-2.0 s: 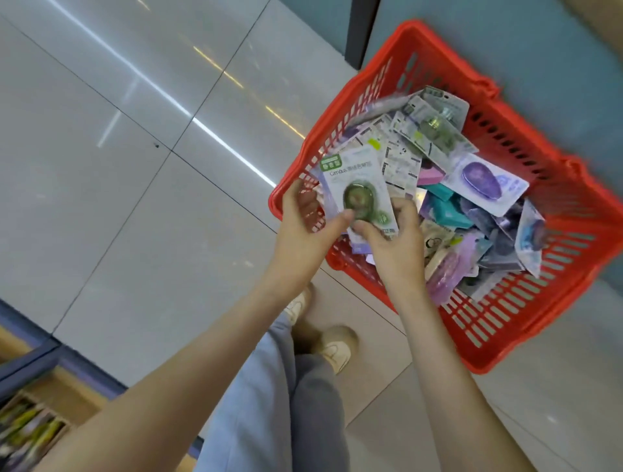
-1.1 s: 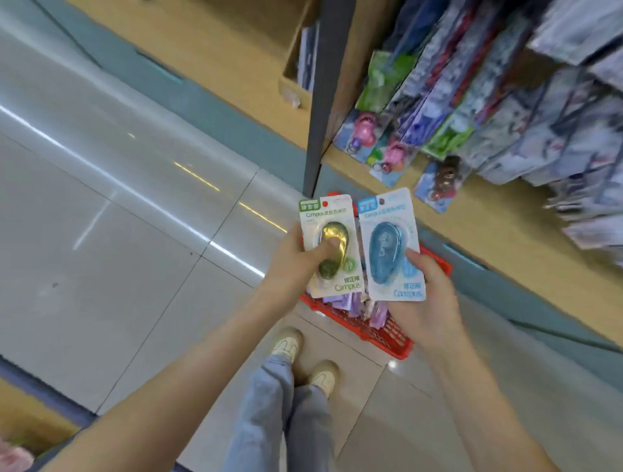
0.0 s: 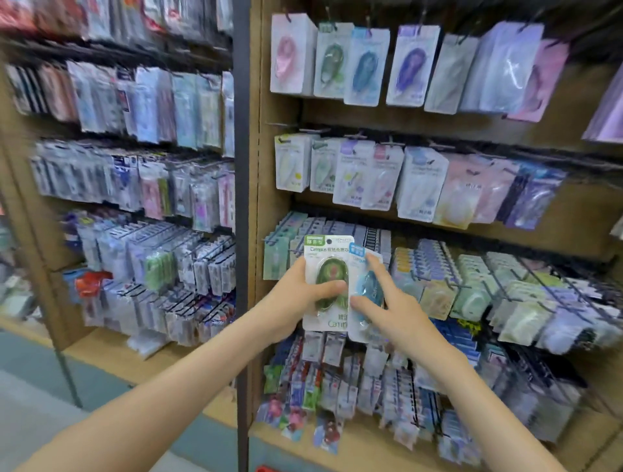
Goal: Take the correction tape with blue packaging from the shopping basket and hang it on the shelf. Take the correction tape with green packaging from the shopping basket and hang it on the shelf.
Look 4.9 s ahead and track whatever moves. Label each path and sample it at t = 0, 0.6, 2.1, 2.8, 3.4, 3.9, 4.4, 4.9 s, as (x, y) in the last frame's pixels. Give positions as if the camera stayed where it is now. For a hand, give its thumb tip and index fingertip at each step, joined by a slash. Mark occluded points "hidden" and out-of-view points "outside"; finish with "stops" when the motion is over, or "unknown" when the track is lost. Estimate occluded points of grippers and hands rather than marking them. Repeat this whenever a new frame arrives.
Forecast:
green Campus correction tape pack: (328, 282) (270, 112) (336, 58) (333, 59) hidden hidden hidden hidden
blue Campus correction tape pack: (366, 290) (341, 84) hidden (367, 67) stops
left hand: (346, 287)/(338, 263) (277, 109)/(268, 91) (327, 76)/(328, 39) (294, 68)/(295, 30) (291, 251)/(292, 233) outside outside outside
right hand: (350, 292)/(366, 247) (327, 89)/(358, 36) (320, 55)/(357, 4) (313, 67)/(339, 23) (296, 243)/(309, 213) outside outside outside

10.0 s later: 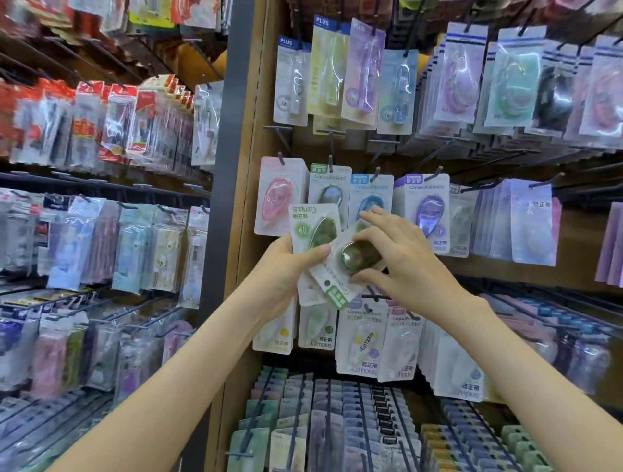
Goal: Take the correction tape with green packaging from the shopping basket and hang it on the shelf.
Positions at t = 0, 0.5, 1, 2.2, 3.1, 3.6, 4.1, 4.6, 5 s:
green Campus correction tape pack: (352, 261) (337, 187) (328, 193) (320, 175) (320, 175) hidden hidden hidden hidden
green Campus correction tape pack: (315, 245) (244, 216) (238, 214) (301, 205) (342, 192) (325, 193) (320, 200) (328, 207) hidden
left hand: (328, 250)/(333, 239) (256, 211)/(258, 198) (252, 211)/(251, 194) (309, 225)/(300, 197) (288, 204)/(290, 174) (282, 213)/(291, 175) (282, 219)/(288, 182) (314, 390)/(315, 344) outside
right hand: (353, 277)/(357, 242) (326, 176)/(345, 144) (322, 172)/(349, 155) (361, 191)/(321, 202) (327, 184)/(345, 152) (312, 179)/(339, 159) (313, 221)/(336, 173) (333, 376)/(345, 328) outside

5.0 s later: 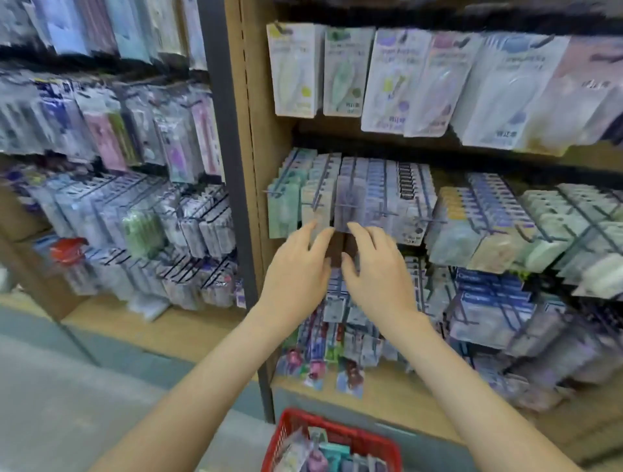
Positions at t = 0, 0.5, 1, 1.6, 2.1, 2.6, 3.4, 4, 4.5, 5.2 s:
periwinkle blue correction tape box: hidden outside outside (348, 460) outside outside (458, 371) outside outside outside
long purple correction tape pack: hidden outside outside outside outside outside (403, 355) outside outside outside
wide lavender correction tape pack: hidden outside outside (326, 462) outside outside outside hidden hidden hidden
correction tape pack with cream printed back: hidden hidden (294, 459) (302, 469) outside outside outside hidden hidden hidden
left hand: (323, 263)/(326, 232) (288, 471)/(291, 446) outside/(298, 456) (295, 457)/(294, 449) outside outside (434, 356)/(416, 329) outside/(622, 61) outside outside
right hand: (344, 253)/(351, 222) (329, 471)/(334, 445) outside (342, 471)/(359, 453) outside outside (434, 366)/(458, 304) outside outside outside

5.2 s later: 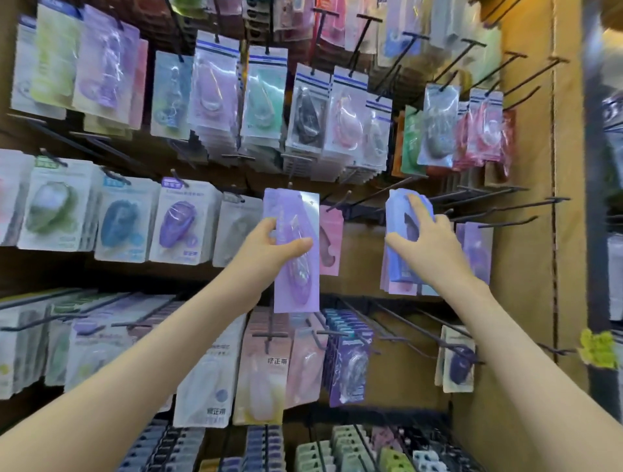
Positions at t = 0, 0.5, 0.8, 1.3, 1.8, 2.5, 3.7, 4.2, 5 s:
periwinkle blue correction tape box: (408, 236) (395, 246) (365, 245) stops
long purple correction tape pack: (296, 251) (319, 250) (300, 244) (341, 254) (504, 265) (530, 269) hidden hidden hidden
left hand: (317, 236)/(295, 220) (327, 234)/(317, 222) (308, 230)/(297, 215) (353, 248)/(345, 227) (474, 278)/(463, 237) (459, 236)/(452, 193) outside unknown
right hand: (389, 229)/(409, 189) (373, 244)/(402, 197) (343, 244)/(372, 213) (362, 229)/(366, 202) (476, 248)/(504, 210) (495, 248)/(512, 231) outside unknown

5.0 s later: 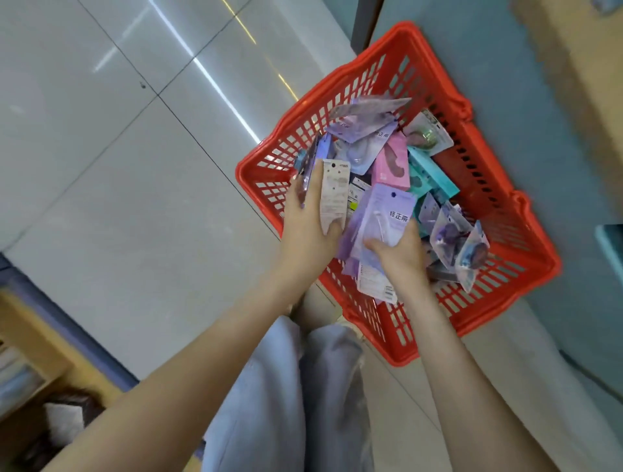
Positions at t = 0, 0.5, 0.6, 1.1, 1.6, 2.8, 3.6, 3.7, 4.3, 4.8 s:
correction tape pack with cream printed back: (334, 195) outside hidden hidden hidden hidden hidden hidden hidden hidden

